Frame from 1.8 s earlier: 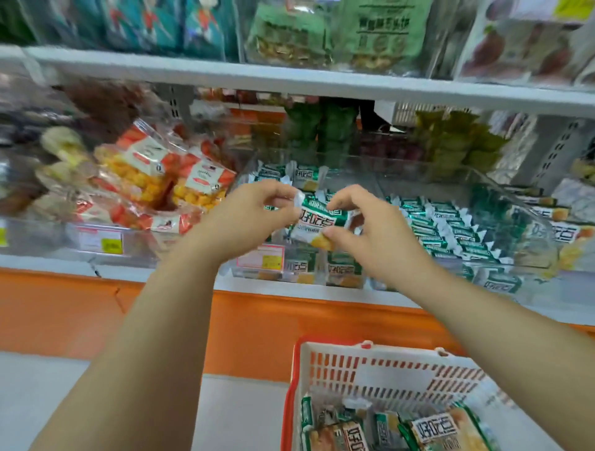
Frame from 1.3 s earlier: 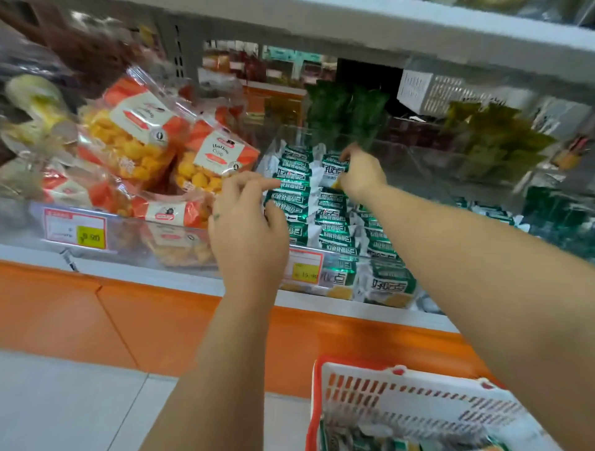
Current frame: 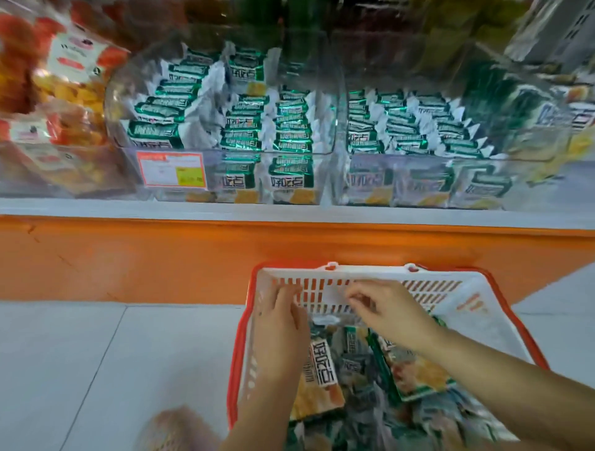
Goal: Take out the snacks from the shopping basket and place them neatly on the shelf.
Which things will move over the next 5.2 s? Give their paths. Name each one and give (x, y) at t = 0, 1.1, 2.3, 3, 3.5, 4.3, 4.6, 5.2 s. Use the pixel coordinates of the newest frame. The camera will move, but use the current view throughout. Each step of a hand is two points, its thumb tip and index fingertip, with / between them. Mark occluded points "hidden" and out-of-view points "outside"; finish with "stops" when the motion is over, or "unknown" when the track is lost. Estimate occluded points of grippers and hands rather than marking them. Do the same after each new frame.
small green-white biscuit packet: hidden (387, 383) (229, 92) (240, 74) (241, 80) (246, 82) stops
small green-white biscuit packet: hidden hidden hidden hidden hidden hidden (391, 396) (393, 359)
left hand: (293, 300)/(301, 283) (335, 351)/(333, 329) (223, 104)/(225, 89) (149, 105)/(159, 82) (154, 109)/(169, 92) (323, 323)/(331, 308) (341, 382)/(339, 357) (383, 361)/(373, 332)
right hand: (349, 299)/(339, 295) (388, 390)/(371, 359) (225, 96)/(232, 23) (248, 67)/(254, 47) (249, 82)/(250, 52) (397, 324)/(391, 321) (394, 405)/(386, 394) (384, 361)/(389, 348)

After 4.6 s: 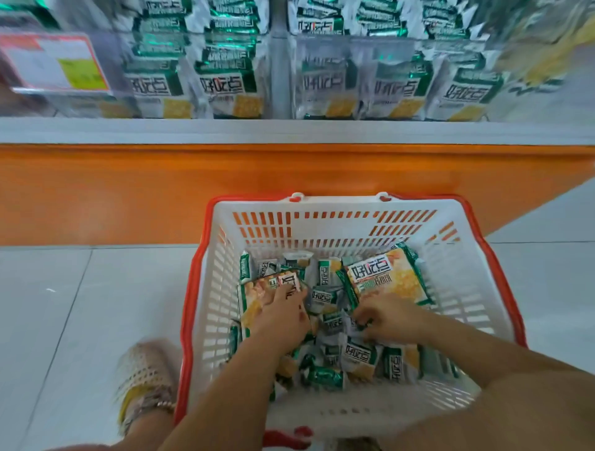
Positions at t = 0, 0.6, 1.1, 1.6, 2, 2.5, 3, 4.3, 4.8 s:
small green-white biscuit packet: (356, 322) (355, 289) (341, 134) outside outside outside stops
small green-white biscuit packet: hidden hidden hidden hidden hidden hidden hidden (349, 272) (262, 172)
left hand: (306, 312)/(307, 289) (341, 290)/(337, 263) (332, 130)/(329, 126) outside outside outside (231, 183)/(248, 174) (336, 249)/(334, 238) (245, 147)/(253, 103)
right hand: (357, 330)/(351, 320) (344, 291)/(350, 278) (315, 112)/(339, 62) outside outside outside (308, 155)/(295, 157) (368, 276)/(332, 267) (307, 152)/(262, 106)

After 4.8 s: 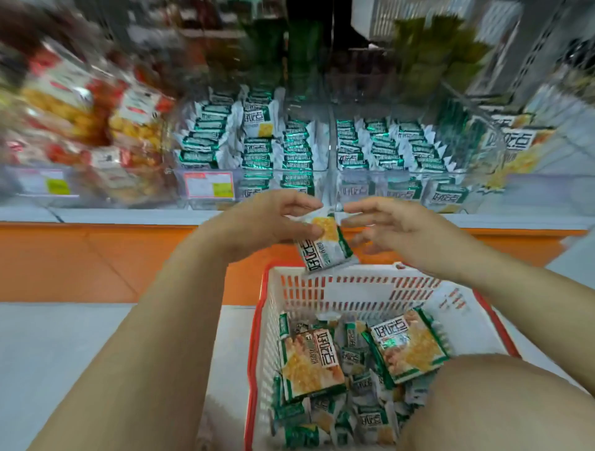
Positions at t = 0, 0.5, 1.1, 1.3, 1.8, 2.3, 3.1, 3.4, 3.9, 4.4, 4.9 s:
small green-white biscuit packet: (324, 244) (299, 136) (261, 126) (257, 129) (264, 129) (253, 132) (253, 132) (253, 132) (253, 132) hidden hidden
small green-white biscuit packet: hidden hidden hidden hidden hidden hidden (429, 419) (421, 406) (358, 241) (275, 144) (255, 134)
left hand: (323, 230)/(327, 209) (288, 146)/(276, 135) (257, 119)/(250, 98) (249, 126)/(245, 104) (254, 124)/(256, 98) (311, 200)/(314, 189) (338, 359)/(329, 336) (338, 360)/(333, 338) (350, 217)/(352, 211) (274, 136)/(272, 111) (254, 127)/(257, 112)
right hand: (356, 234)/(338, 213) (288, 142)/(306, 122) (310, 149)/(304, 131) (312, 148)/(305, 132) (306, 152)/(299, 138) (347, 183)/(339, 177) (427, 407)/(431, 399) (417, 389)/(421, 386) (362, 229)/(374, 222) (313, 136)/(321, 105) (311, 164)/(311, 132)

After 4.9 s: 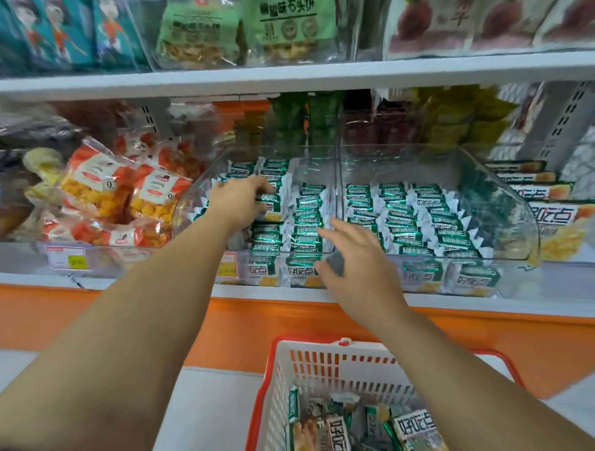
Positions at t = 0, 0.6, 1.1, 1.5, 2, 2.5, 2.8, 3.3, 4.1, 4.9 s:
small green-white biscuit packet: hidden hidden hidden hidden outside (384, 428) (366, 354) (268, 277) (269, 216) (264, 214)
large green-edged cracker pack: (420, 433) (420, 433) (420, 433) (420, 433) (437, 438) (424, 441) stops
left hand: (265, 203)/(269, 187) (266, 197)/(273, 184) (315, 378)/(324, 363) outside/(340, 418) outside/(339, 419) (353, 389)/(357, 390) (361, 353)/(349, 354) (266, 275)/(266, 249) (262, 208)/(262, 192) (322, 374)/(327, 363)
right hand: (315, 252)/(316, 217) (325, 251)/(317, 227) (391, 358)/(382, 352) outside outside (375, 405)/(392, 416) (342, 325)/(350, 322) (279, 270)/(288, 259) (312, 261)/(318, 230) (388, 301)/(379, 295)

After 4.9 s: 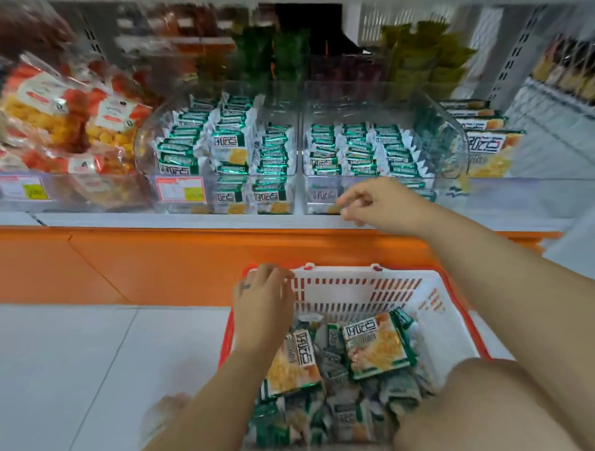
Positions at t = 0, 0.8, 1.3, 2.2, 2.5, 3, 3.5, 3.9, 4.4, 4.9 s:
small green-white biscuit packet: (403, 319) (398, 316) (396, 307) (237, 171) (223, 135) (231, 153) stops
left hand: (286, 282)/(290, 275) (316, 346)/(312, 331) (322, 340)/(318, 330) (231, 171)/(228, 143) (218, 134)/(215, 108) (225, 152)/(224, 130) (230, 138)/(235, 119) (284, 304)/(287, 284) (304, 364)/(294, 341) (302, 365)/(299, 351)
right hand: (341, 212)/(334, 209) (388, 322)/(396, 312) (396, 308)/(404, 322) (252, 162)/(248, 130) (278, 183)/(275, 148) (281, 179)/(271, 159) (293, 181)/(282, 173) (344, 307)/(335, 302) (384, 377)/(403, 351) (402, 387)/(421, 342)

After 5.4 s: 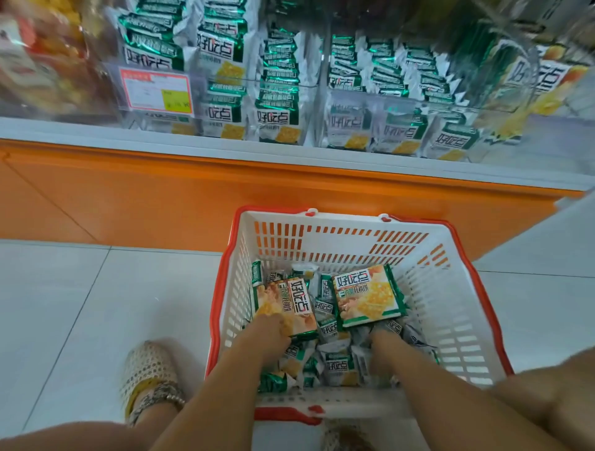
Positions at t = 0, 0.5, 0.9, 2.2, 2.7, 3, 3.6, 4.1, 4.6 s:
small green-white biscuit packet: (370, 363) (340, 274) (336, 208) (240, 53) (222, 66) (217, 70) stops
left hand: (285, 330)/(281, 323) (314, 257)/(315, 253) (323, 190)/(337, 189) (195, 109)/(168, 52) (188, 104)/(156, 22) (200, 106)/(161, 31) (237, 184)/(251, 164) (288, 341)/(301, 311) (293, 336)/(301, 313)
right hand: (373, 363)/(370, 340) (365, 264)/(331, 267) (362, 206)/(338, 193) (267, 40)/(241, 9) (232, 58)/(226, 41) (235, 51)/(214, 40) (295, 161)/(283, 155) (346, 355)/(346, 354) (354, 372)/(355, 367)

